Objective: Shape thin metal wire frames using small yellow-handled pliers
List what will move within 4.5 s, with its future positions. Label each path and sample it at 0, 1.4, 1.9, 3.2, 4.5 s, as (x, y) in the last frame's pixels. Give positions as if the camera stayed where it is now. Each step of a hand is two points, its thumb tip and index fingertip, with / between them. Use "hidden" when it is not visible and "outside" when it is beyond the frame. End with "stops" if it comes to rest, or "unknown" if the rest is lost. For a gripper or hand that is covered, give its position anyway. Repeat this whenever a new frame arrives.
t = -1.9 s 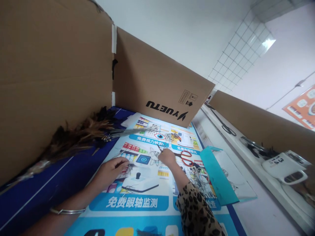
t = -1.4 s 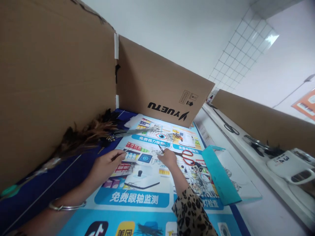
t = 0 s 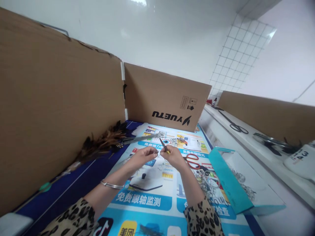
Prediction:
small yellow-handled pliers: (165, 147) (157, 152) (167, 154) (162, 171) (159, 176)
bunch of thin metal wire frames: (159, 157) (148, 169) (151, 170) (149, 176) (149, 178)
left hand: (156, 154)/(157, 153) (143, 163)/(143, 164) (143, 163)/(141, 166) (144, 168)/(144, 171) (146, 171)/(147, 173)
right hand: (163, 153)/(162, 153) (150, 158)/(152, 157) (161, 157)/(161, 158) (158, 174)/(158, 177) (156, 180)/(156, 183)

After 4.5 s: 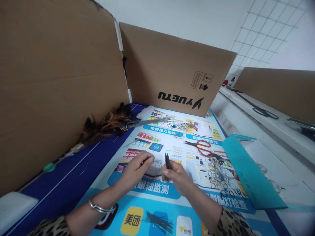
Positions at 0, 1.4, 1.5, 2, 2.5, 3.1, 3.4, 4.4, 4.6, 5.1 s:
left hand: (153, 159)/(155, 161) (153, 163)/(156, 164) (152, 163)/(156, 164) (151, 165)/(153, 168) (151, 166)/(153, 169) (150, 163)/(153, 162) (149, 165)/(152, 161) (149, 162)/(152, 157) (148, 162)/(151, 155) (147, 161)/(151, 153)
right hand: (165, 170)/(165, 172) (165, 168)/(165, 171) (165, 168)/(165, 171) (163, 170)/(164, 173) (162, 169)/(163, 173) (167, 164)/(167, 167) (167, 164)/(167, 167) (165, 166)/(165, 169) (165, 166)/(165, 169) (163, 168)/(164, 171)

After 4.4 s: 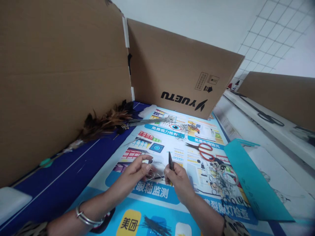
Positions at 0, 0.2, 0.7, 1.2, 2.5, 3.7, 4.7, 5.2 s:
small yellow-handled pliers: (171, 164) (170, 164) (169, 165) (170, 164) (173, 164) (177, 167) (170, 170) (180, 161)
bunch of thin metal wire frames: (157, 173) (157, 172) (156, 169) (157, 169) (157, 172) (156, 168) (155, 173) (161, 167)
left hand: (151, 164)/(154, 159) (149, 164)/(153, 157) (149, 163)/(153, 154) (151, 167)/(153, 156) (151, 170)/(146, 176) (144, 162)/(150, 168) (146, 164)/(140, 178) (145, 161)/(147, 162)
right hand: (167, 169)/(167, 172) (167, 169)/(166, 172) (165, 170)/(165, 174) (165, 170)/(165, 173) (168, 169)/(167, 170) (172, 170)/(170, 169) (165, 175)/(166, 175) (177, 164)/(178, 167)

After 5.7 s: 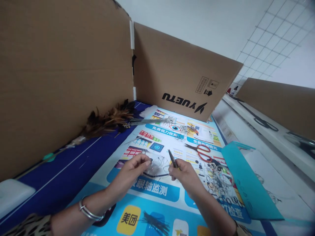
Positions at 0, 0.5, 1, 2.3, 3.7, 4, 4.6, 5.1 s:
small yellow-handled pliers: (174, 162) (175, 160) (172, 144) (185, 128) (185, 129) (187, 128) (183, 128) (183, 128)
bunch of thin metal wire frames: (159, 165) (160, 163) (156, 156) (173, 136) (173, 137) (175, 137) (173, 138) (173, 138)
left hand: (150, 161)/(150, 163) (152, 163)/(152, 159) (144, 156)/(147, 154) (165, 133)/(170, 124) (165, 128)/(165, 127) (164, 129)/(162, 124) (164, 131)/(166, 131) (166, 134)/(163, 128)
right hand: (171, 168)/(170, 171) (172, 165)/(172, 168) (168, 151)/(170, 155) (180, 135)/(180, 137) (181, 136)/(181, 137) (182, 133)/(182, 136) (180, 134)/(180, 136) (180, 134)/(180, 136)

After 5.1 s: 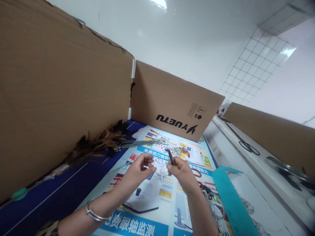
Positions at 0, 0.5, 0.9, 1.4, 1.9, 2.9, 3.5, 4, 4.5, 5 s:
small yellow-handled pliers: (172, 159) (173, 159) (174, 159) (173, 160) (172, 159) (170, 158) (169, 159) (166, 171) (162, 178) (169, 176)
bunch of thin metal wire frames: (162, 170) (162, 169) (162, 169) (161, 169) (159, 169) (157, 168) (156, 169) (149, 185) (148, 189) (147, 188)
left hand: (156, 166)/(154, 159) (152, 167)/(156, 163) (152, 167)/(155, 167) (151, 168)/(153, 169) (149, 165)/(151, 166) (147, 165)/(147, 161) (147, 168)/(149, 163) (147, 178)/(144, 183) (146, 184)/(144, 186) (143, 183)/(139, 188)
right hand: (169, 166)/(169, 168) (169, 165)/(170, 167) (170, 164)/(170, 166) (169, 165)/(169, 166) (169, 164)/(169, 165) (167, 164)/(167, 165) (166, 164)/(166, 166) (163, 178)/(162, 179) (158, 185)/(157, 186) (164, 180)/(164, 180)

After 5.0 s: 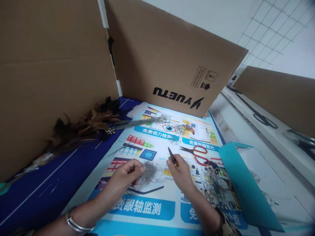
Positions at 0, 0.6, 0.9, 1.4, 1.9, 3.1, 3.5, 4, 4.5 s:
small yellow-handled pliers: (174, 160) (166, 167) stops
bunch of thin metal wire frames: (150, 172) (150, 174) (149, 175) (151, 175) (149, 174) (152, 179) (151, 178) (151, 178) (148, 178)
left hand: (144, 168)/(141, 173) (144, 169)/(141, 173) (146, 172)/(142, 177) (146, 173)/(141, 177) (146, 172)/(141, 177) (149, 181)/(150, 172) (145, 180)/(147, 170) (145, 180)/(148, 171) (137, 180)/(146, 168)
right hand: (169, 162)/(169, 161) (168, 165)/(164, 168) (168, 165)/(160, 168) (167, 170)/(165, 168) (170, 168)/(168, 165) (160, 176)/(161, 165) (159, 177)/(160, 168) (157, 181)/(157, 171) (155, 182)/(155, 171)

